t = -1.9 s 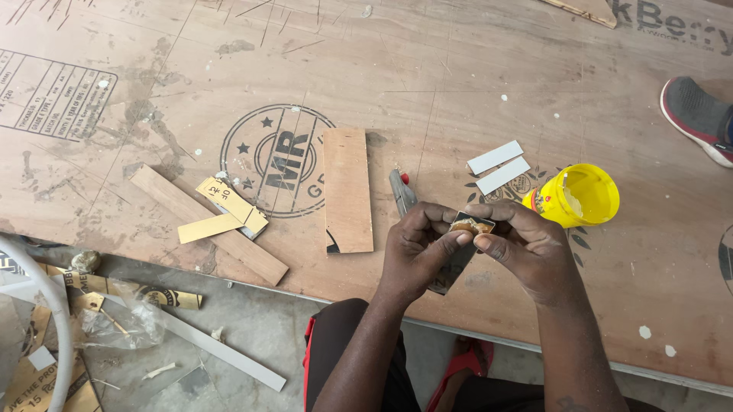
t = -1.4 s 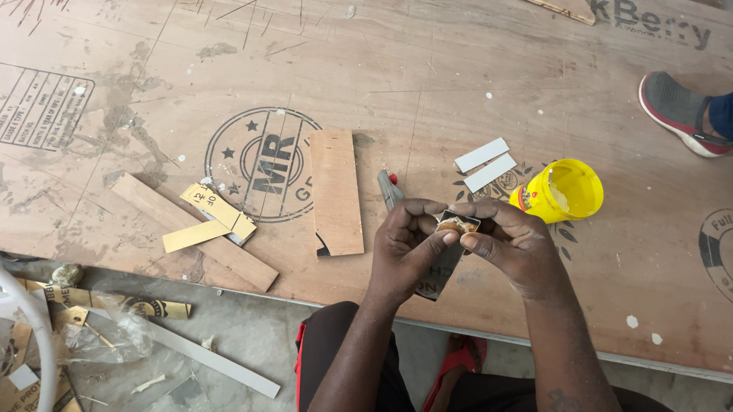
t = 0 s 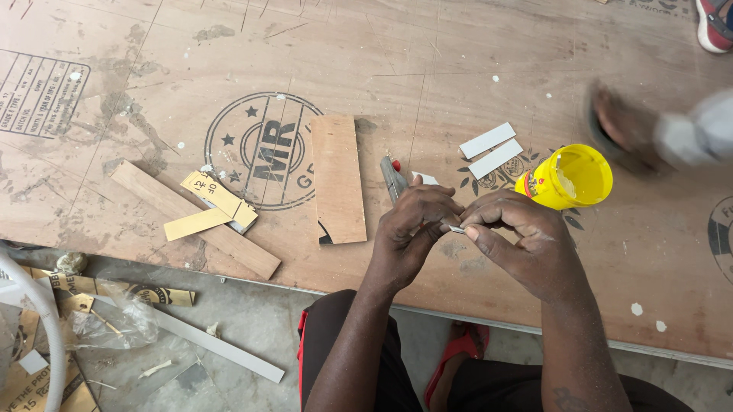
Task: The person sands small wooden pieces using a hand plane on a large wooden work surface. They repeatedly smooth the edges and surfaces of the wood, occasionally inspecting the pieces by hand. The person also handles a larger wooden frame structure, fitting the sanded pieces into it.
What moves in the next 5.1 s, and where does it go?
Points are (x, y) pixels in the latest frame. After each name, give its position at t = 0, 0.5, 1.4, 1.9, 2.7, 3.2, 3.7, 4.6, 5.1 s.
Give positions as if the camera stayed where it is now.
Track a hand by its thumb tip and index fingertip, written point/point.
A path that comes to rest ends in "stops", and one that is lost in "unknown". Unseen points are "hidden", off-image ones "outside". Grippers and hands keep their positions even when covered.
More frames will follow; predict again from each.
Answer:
gold laminate strip printed CH NO: (441, 206) (442, 204) (446, 230) (449, 235) (442, 232) (433, 241) (419, 264) (387, 207) (383, 199)
left hand: (455, 226)/(454, 222) (450, 233)/(451, 230) (441, 227)/(437, 223) (440, 233)/(443, 222) (442, 226)/(441, 209) (436, 223)/(432, 216) (430, 225)/(427, 218) (347, 202)/(339, 203) (341, 199)/(338, 203)
right hand: (468, 233)/(468, 227) (462, 242)/(464, 231) (465, 239)/(460, 222) (468, 231)/(463, 220) (467, 221)/(460, 214) (465, 220)/(461, 203) (467, 216)/(458, 200) (446, 206)/(429, 202) (441, 213)/(430, 186)

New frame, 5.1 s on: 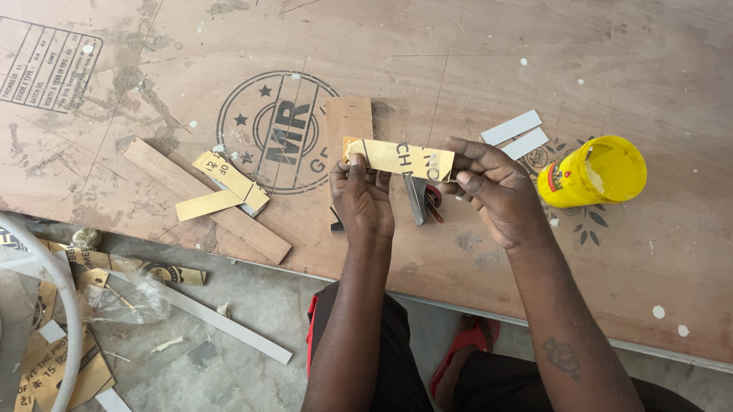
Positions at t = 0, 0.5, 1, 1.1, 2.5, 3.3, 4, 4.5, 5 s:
gold laminate strip printed CH NO: (399, 158) (416, 153) (426, 140) (420, 140) (376, 219) (384, 241) stops
gold laminate strip printed OF: (225, 175) (225, 175) (225, 175) (225, 175) (225, 175) (245, 232) (257, 230) (398, 194) (451, 215)
small grey hand plane with red knob: (419, 195) (419, 195) (419, 195) (419, 195) (434, 174) (424, 181) (418, 182) stops
gold laminate strip with black line: (253, 196) (253, 196) (253, 196) (253, 196) (253, 196) (263, 210) (269, 219) (295, 237) (295, 237)
left hand: (353, 157)/(350, 161) (357, 160)/(351, 160) (338, 160)/(325, 151) (343, 160)/(331, 148) (336, 197)/(324, 178) (265, 249)/(268, 243) (270, 224)/(268, 206) (344, 196)/(318, 172) (328, 196)/(351, 161)
right hand: (459, 177)/(450, 146) (453, 175)/(456, 144) (462, 151)/(461, 142) (458, 152)/(458, 142) (437, 197)/(445, 164) (420, 207)/(424, 167) (416, 210)/(421, 170) stops

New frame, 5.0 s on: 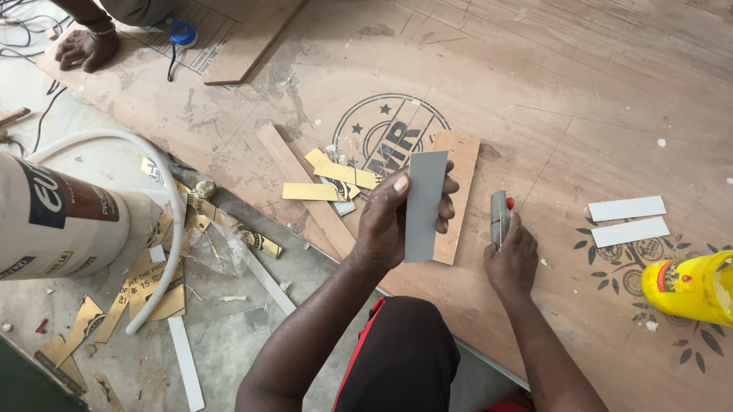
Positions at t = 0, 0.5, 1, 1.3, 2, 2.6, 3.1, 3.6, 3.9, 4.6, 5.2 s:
gold laminate strip printed OF: (425, 206) (453, 216) (455, 234) (454, 228) (457, 199) (453, 183) (442, 194) (452, 184) (456, 184) (451, 181) (449, 180)
small grey hand plane with red knob: (500, 220) (500, 225) (496, 230) (496, 229) (503, 229) (502, 233) (484, 208) stops
left hand: (403, 181)/(442, 166) (444, 228)/(457, 181) (466, 252)/(461, 203) (465, 246)/(457, 199) (445, 168)/(448, 160) (463, 185)/(463, 172) (458, 212)/(464, 196) (464, 201)/(474, 187) (472, 205)/(476, 190) stops
right hand: (491, 247)/(519, 214) (491, 250)/(518, 219) (487, 256)/(513, 225) (487, 255)/(513, 224) (490, 254)/(520, 224) (491, 258)/(520, 230) (475, 229)/(501, 199) (473, 227)/(504, 191) (478, 228)/(505, 190) (479, 222)/(499, 187) (477, 225)/(498, 187)

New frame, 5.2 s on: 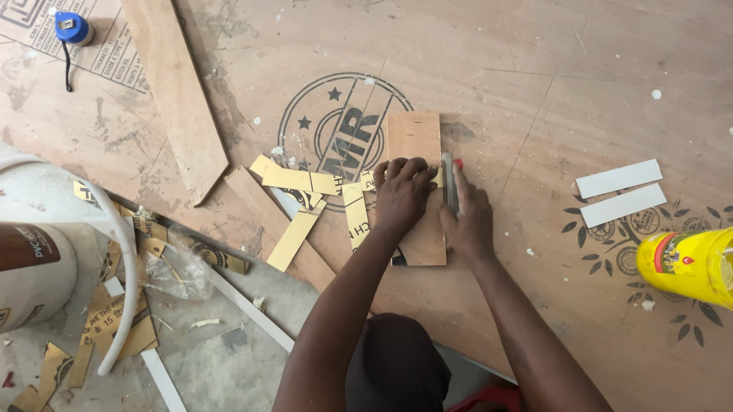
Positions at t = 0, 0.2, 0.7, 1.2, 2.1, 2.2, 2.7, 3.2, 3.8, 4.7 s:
gold laminate strip printed OF: (402, 179) (402, 177) (406, 173) (410, 175) (421, 185) (420, 185) (418, 186) (419, 191) (420, 194) (418, 197)
small grey hand plane with red knob: (451, 185) (451, 173) (455, 161) (460, 177) (470, 199) (469, 199) (467, 205) (468, 208) (469, 208) (465, 220)
left hand: (433, 188)/(435, 172) (434, 186)/(436, 170) (436, 184)/(439, 169) (441, 188)/(446, 174) (447, 202)/(457, 183) (446, 202)/(456, 183) (444, 204)/(456, 184) (446, 211)/(458, 190) (448, 213)/(459, 192) (445, 218)/(456, 197)
right hand: (444, 208)/(459, 163) (441, 192)/(460, 150) (445, 182)/(464, 138) (449, 195)/(472, 153) (458, 219)/(482, 180) (458, 221)/(481, 180) (454, 226)/(479, 186) (454, 226)/(481, 187) (456, 228)/(484, 186) (449, 242)/(478, 204)

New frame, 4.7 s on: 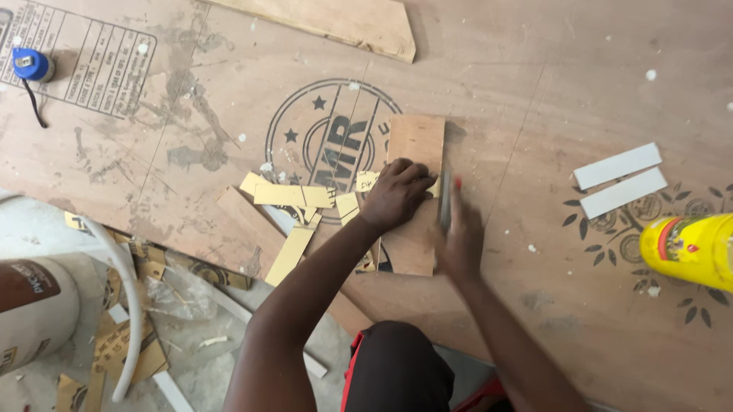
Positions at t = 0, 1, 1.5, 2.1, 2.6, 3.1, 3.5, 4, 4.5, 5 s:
gold laminate strip printed OF: (397, 183) (396, 184) (395, 180) (395, 182) (401, 185) (402, 187) (404, 185) (406, 161) (459, 202) (420, 252)
small grey hand plane with red knob: (447, 199) (449, 174) (443, 212) (455, 146) (455, 186) (449, 217) (451, 216) (464, 161) (409, 90) (409, 90)
left hand: (427, 200)/(435, 177) (426, 199)/(434, 181) (425, 197)/(432, 179) (427, 201)/(435, 183) (431, 203)/(442, 182) (428, 207)/(442, 187) (432, 204)/(445, 183) (434, 179)/(440, 155) (457, 188)/(454, 172) (402, 258)/(395, 243)
right hand: (435, 223)/(458, 181) (439, 192)/(461, 152) (432, 226)/(454, 187) (444, 172)/(469, 132) (441, 206)/(468, 165) (437, 236)/(461, 197) (437, 233)/(463, 196) (453, 178)/(480, 138) (491, 194)/(502, 170) (448, 285)/(468, 280)

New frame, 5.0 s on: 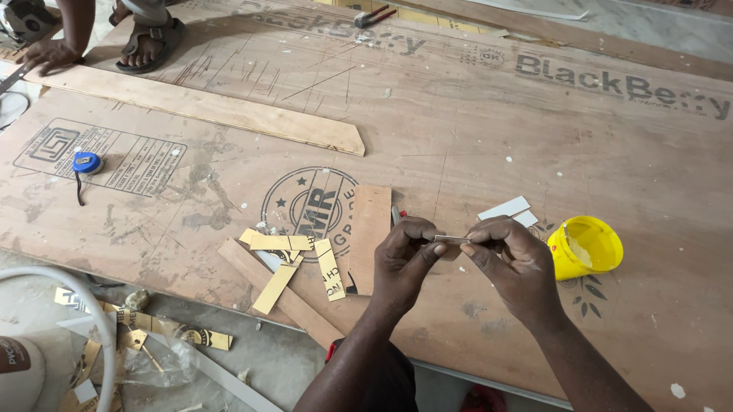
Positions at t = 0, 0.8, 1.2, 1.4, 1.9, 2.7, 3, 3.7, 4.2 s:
gold laminate strip printed OF: (449, 238) (421, 243) (421, 272) (421, 267) (415, 268) (421, 229) (423, 232) (418, 209) (423, 214)
left hand: (441, 247)/(436, 239) (415, 257)/(412, 251) (419, 255)/(418, 242) (422, 254)/(420, 244) (415, 243)/(416, 232) (418, 234)/(414, 224) (428, 234)/(424, 220) (423, 214)/(423, 205) (426, 226)/(432, 209)
right hand: (467, 250)/(474, 241) (440, 265)/(445, 256) (447, 252)/(454, 238) (453, 244)/(458, 238) (442, 239)/(451, 234) (441, 221)/(449, 219) (444, 213)/(455, 212) (434, 211)/(440, 204) (430, 211)/(440, 212)

